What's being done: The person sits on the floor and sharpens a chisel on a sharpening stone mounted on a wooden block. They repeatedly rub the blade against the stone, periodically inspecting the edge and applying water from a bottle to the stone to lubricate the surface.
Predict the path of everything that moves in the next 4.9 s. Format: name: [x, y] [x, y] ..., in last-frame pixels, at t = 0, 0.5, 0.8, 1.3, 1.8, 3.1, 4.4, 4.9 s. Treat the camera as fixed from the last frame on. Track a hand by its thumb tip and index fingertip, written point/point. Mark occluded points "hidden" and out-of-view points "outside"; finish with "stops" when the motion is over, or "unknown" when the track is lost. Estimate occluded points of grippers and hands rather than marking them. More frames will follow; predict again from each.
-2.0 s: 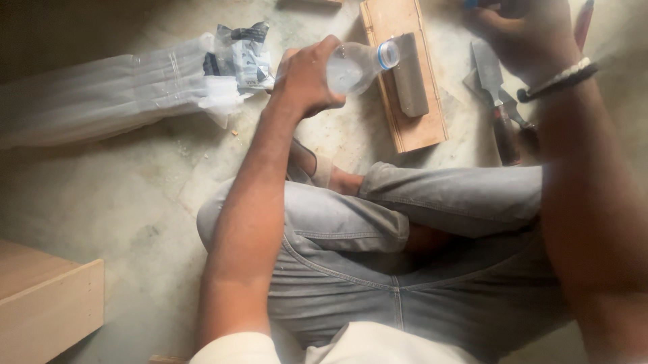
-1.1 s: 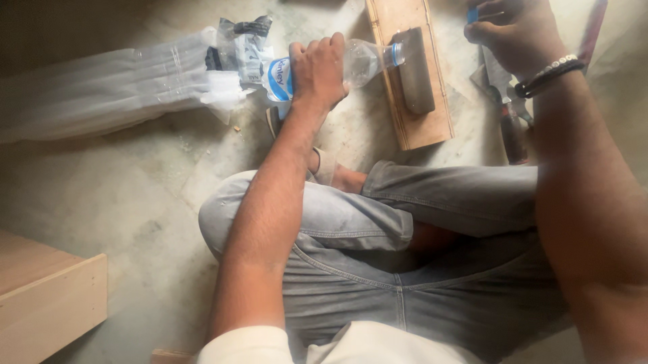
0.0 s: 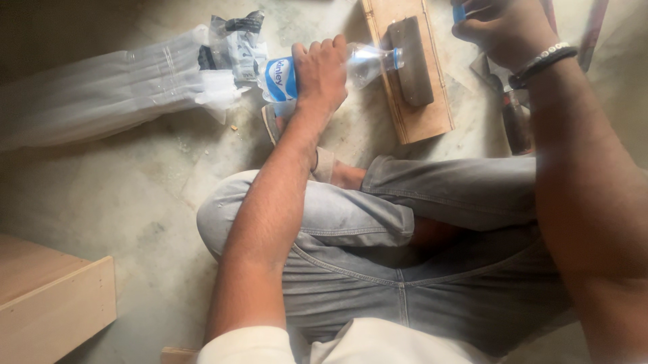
clear plastic water bottle with blue label: [330, 71] [331, 72] [333, 72] [337, 71] [340, 73] [354, 65] [346, 80] [328, 89]
blue bottle cap: [459, 14] [455, 18] [458, 19] [467, 21] [471, 24] [482, 20] [324, 75] [362, 66]
left hand: [333, 76]/[339, 49] [335, 77]/[341, 51] [335, 73]/[341, 51] [337, 66]/[341, 52] [338, 57]/[342, 53] [350, 74]/[347, 41] [395, 90]/[391, 31] [391, 91]/[384, 37]
right hand: [458, 29]/[462, 15] [452, 33]/[455, 21] [452, 35]/[455, 19] [452, 38]/[455, 20] [452, 42]/[453, 23] [446, 36]/[446, 16] [418, 42]/[427, 20] [429, 31]/[463, 34]

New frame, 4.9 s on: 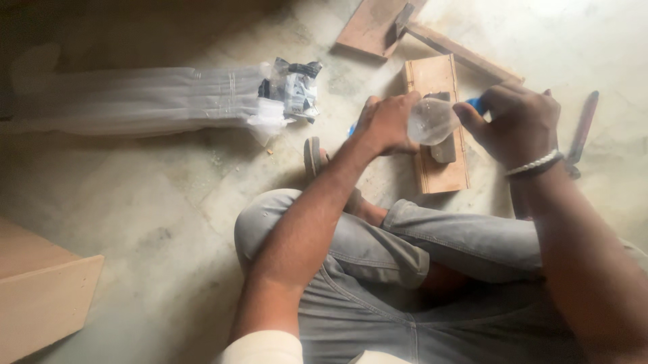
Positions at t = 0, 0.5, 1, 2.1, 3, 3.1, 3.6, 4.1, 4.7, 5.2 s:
clear plastic water bottle with blue label: [420, 123] [420, 144] [357, 84] [315, 81] stops
blue bottle cap: [474, 105] [416, 67] [364, 33] [293, 39] [293, 39] [293, 39] [293, 39] [293, 39] [293, 39] hidden
wide chisel with dark handle: [517, 194] [517, 194] [517, 194] [514, 136] [534, 156] [533, 157] [523, 149] [519, 142] [544, 134] [520, 135]
left hand: [416, 150]/[416, 108] [411, 168]/[419, 130] [379, 93]/[350, 65] [366, 116]/[328, 109] unknown
right hand: [457, 109]/[482, 116] [458, 105]/[472, 122] [484, 107]/[490, 108] [509, 107]/[518, 98] [497, 104]/[495, 105] [494, 106]/[492, 104] [514, 93]/[489, 92] [523, 83]/[490, 94] [470, 136]/[462, 125] [451, 154]/[443, 146]

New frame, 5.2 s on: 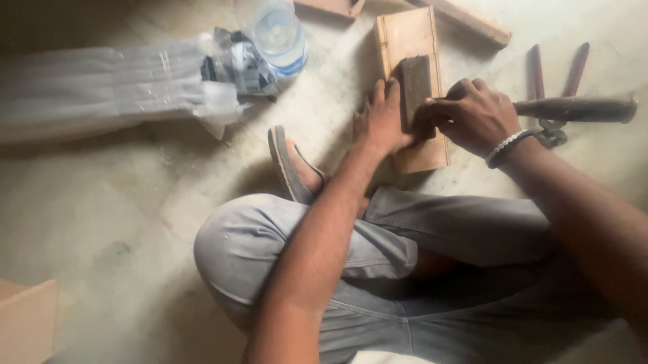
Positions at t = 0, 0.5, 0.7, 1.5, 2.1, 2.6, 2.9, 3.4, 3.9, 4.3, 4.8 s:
wide chisel with dark handle: [521, 108] [509, 98] [515, 103] [515, 113] [518, 76] [519, 115] [514, 94] [524, 128] [520, 90] hidden hidden
left hand: [418, 141]/[392, 74] [407, 133]/[398, 53] [408, 128]/[395, 47] [412, 132]/[400, 50] [414, 131]/[403, 54] [414, 131]/[400, 52] [407, 134]/[403, 55] [412, 136]/[402, 55] [415, 137]/[406, 57] [414, 120]/[409, 53] [403, 121]/[403, 51]
right hand: [434, 121]/[426, 110] [421, 120]/[418, 113] [424, 114]/[417, 108] [426, 115]/[424, 115] [428, 93]/[427, 92] [423, 115]/[421, 118] [424, 101]/[422, 108] [431, 125]/[425, 125] [429, 106]/[428, 108] [426, 110]/[424, 113] [420, 109]/[417, 109]

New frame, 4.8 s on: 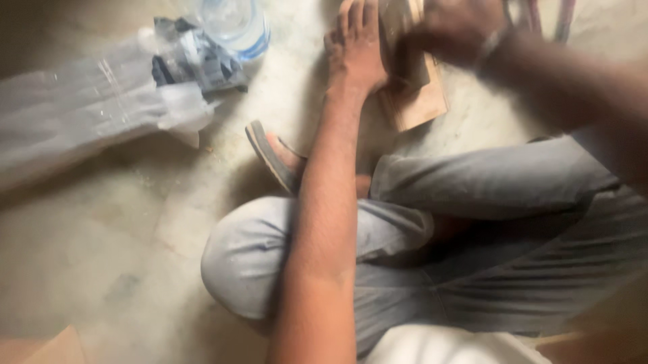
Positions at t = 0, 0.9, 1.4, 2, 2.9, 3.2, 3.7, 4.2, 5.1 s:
wide chisel with dark handle: hidden [523, 49] [538, 14] outside [483, 78] [482, 82] [474, 88] [459, 88] [472, 92]
left hand: [388, 71]/outside [400, 77]/outside [403, 83]/outside [399, 83]/outside [506, 49]/[486, 18] [502, 21]/[481, 2] [462, 23]/outside [418, 9]/[395, 22] [476, 46]/[470, 5]
right hand: [407, 56]/[404, 56] [421, 71]/[417, 70] [399, 21]/[400, 28] outside [483, 14]/[437, 49] [484, 21]/[434, 63] [492, 25]/[430, 70] [484, 9]/[428, 54] [490, 21]/[433, 60]

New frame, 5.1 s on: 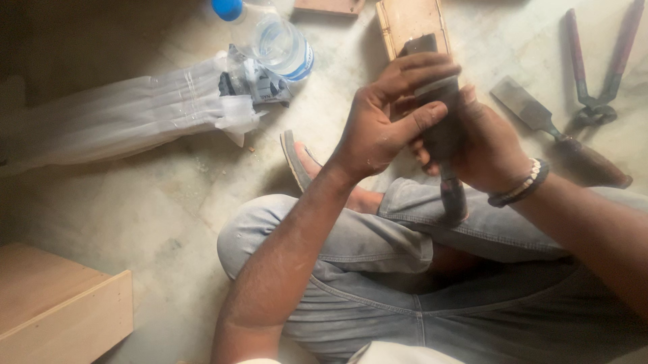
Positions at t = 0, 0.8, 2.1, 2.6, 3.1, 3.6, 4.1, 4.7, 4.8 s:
wide chisel with dark handle: [447, 152] [459, 140] [457, 125] [456, 160] [460, 174] [451, 156] [445, 115] [473, 135] [473, 137]
left hand: [441, 113]/[444, 74] [441, 123]/[440, 87] [438, 135]/[452, 88] [439, 167]/[436, 138] [441, 157]/[430, 140] [430, 130]/[432, 112] [421, 117]/[439, 92] [453, 140]/[454, 83] [453, 140]/[452, 83]
right hand: [472, 88]/[423, 115] [454, 130]/[445, 102] [444, 148]/[461, 103] [470, 172]/[431, 161] [499, 137]/[446, 164] [485, 96]/[444, 132] [433, 134]/[454, 99] [523, 62]/[459, 85] [523, 65]/[458, 88]

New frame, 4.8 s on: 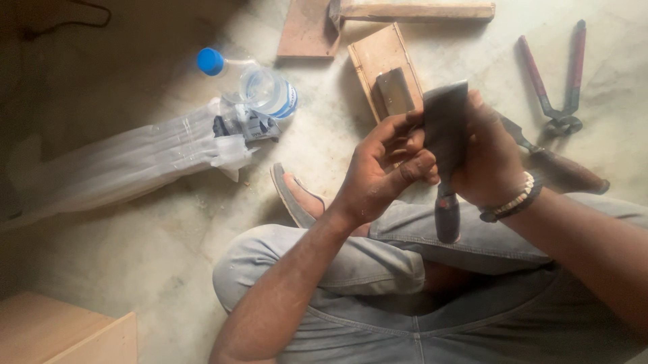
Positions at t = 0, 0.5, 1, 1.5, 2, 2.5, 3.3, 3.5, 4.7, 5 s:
wide chisel with dark handle: [447, 159] [452, 156] [443, 137] [436, 140] [441, 172] [442, 169] [443, 138] [440, 139] [419, 186] [414, 185]
left hand: [426, 163]/[423, 114] [433, 169]/[447, 134] [443, 166]/[447, 167] [455, 170]/[438, 184] [452, 174]/[447, 197] [454, 170]/[444, 198] [449, 168]/[441, 142] [439, 158]/[445, 147] [425, 152]/[419, 196] [424, 150]/[414, 192]
right hand: [480, 94]/[429, 118] [490, 89]/[432, 104] [500, 74]/[457, 67] [476, 87]/[441, 84] [437, 114]/[448, 108] [442, 123]/[447, 123] [469, 109]/[430, 89] [462, 116]/[435, 86] [413, 152]/[414, 119] [412, 151]/[418, 122]

